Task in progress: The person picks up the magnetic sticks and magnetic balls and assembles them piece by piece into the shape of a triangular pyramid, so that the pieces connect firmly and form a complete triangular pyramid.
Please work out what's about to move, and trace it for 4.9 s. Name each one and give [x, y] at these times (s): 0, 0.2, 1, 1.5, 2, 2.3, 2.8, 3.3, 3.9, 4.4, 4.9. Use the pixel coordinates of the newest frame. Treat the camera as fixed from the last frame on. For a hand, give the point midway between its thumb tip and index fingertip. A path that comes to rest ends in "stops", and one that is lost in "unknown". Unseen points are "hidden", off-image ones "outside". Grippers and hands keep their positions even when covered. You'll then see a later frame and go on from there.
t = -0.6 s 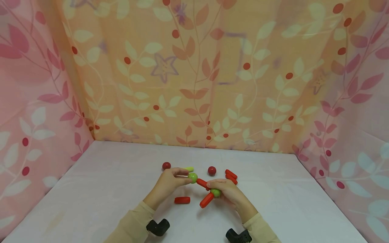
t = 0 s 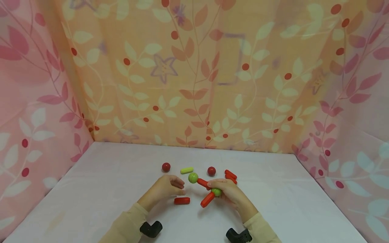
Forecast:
red magnetic stick: [182, 200] [182, 200] [183, 200] [183, 200] [184, 197] [184, 193] [187, 193] [190, 191] stops
left hand: [184, 191] [184, 193] [183, 200] [183, 201] [183, 198] [184, 195] [188, 195] [191, 192] stops

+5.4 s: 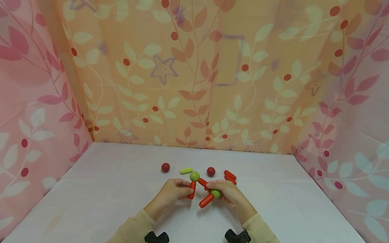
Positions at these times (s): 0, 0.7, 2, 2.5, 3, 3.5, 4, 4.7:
green magnetic ball: [194, 176] [196, 174] [198, 172] [198, 174] [199, 175] [199, 178] [201, 176] [202, 175]
green magnetic ball: [216, 194] [217, 192] [216, 192] [216, 194] [215, 198] [212, 203] [209, 203] [208, 201]
red magnetic stick: [207, 201] [207, 198] [205, 197] [205, 199] [203, 202] [198, 206] [196, 202] [195, 198]
red magnetic stick: [192, 190] [193, 188] [194, 185] [193, 186] [192, 187] [192, 189] [192, 185] [192, 182]
left hand: [191, 190] [182, 180] [191, 182] [193, 184] [193, 185] [192, 186] [192, 182] [171, 167]

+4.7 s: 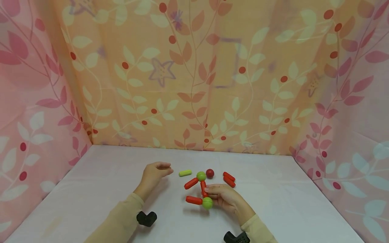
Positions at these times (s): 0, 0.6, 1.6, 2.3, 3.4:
dark red magnetic ball: [165, 169] [166, 169] [171, 174] [181, 183] [185, 186]
left hand: [170, 169] [164, 165] [169, 174] [180, 183] [185, 187]

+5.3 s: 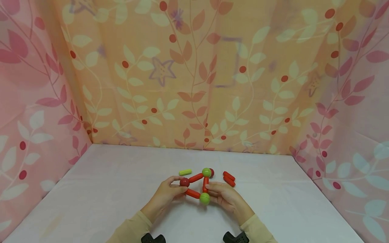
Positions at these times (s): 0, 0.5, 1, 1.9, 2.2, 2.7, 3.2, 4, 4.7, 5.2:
green magnetic ball: [207, 173] [208, 174] [207, 179] [205, 188] [205, 190] [204, 193] [204, 201] [204, 205] stops
green magnetic ball: [205, 198] [203, 199] [197, 202] [186, 207] [185, 206] [181, 205] [179, 205] stops
red magnetic stick: [205, 185] [205, 186] [201, 190] [196, 197] [195, 198] [193, 199] [192, 203] stops
red magnetic stick: [193, 194] [191, 193] [187, 194] [182, 194] [182, 193] [181, 192] [182, 193] [183, 192] stops
red magnetic stick: [196, 178] [196, 178] [195, 179] [194, 184] [194, 185] [194, 186] [196, 191] stops
left hand: [185, 185] [185, 184] [183, 183] [182, 184] [182, 184] [182, 184] [185, 186] [180, 192] [184, 195] [185, 195]
right hand: [204, 185] [203, 186] [206, 182] [204, 189] [204, 189] [203, 193] [205, 200] [206, 187] [191, 183] [191, 183]

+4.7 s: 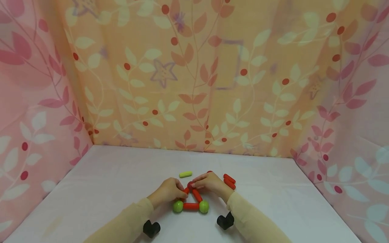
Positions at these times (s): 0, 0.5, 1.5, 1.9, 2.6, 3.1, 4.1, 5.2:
left hand: [184, 197] [185, 197] [183, 189] [180, 175] [180, 168] [181, 168] [183, 171] [182, 179]
right hand: [191, 185] [191, 185] [199, 180] [206, 173] [215, 168] [222, 170] [228, 178] [226, 186]

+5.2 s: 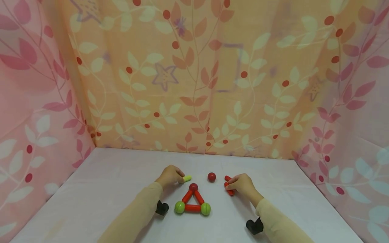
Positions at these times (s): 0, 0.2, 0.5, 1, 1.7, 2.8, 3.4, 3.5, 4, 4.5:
lime green magnetic stick: [186, 178] [186, 179] [185, 178] [183, 179] [182, 186] [182, 193] stops
red magnetic stick: [229, 189] [229, 189] [226, 187] [221, 187] [215, 190] [207, 196] stops
left hand: [183, 181] [183, 182] [182, 183] [180, 183] [179, 190] [180, 198] [180, 197] [180, 197] stops
right hand: [227, 188] [226, 188] [225, 185] [220, 185] [215, 188] [206, 192] stops

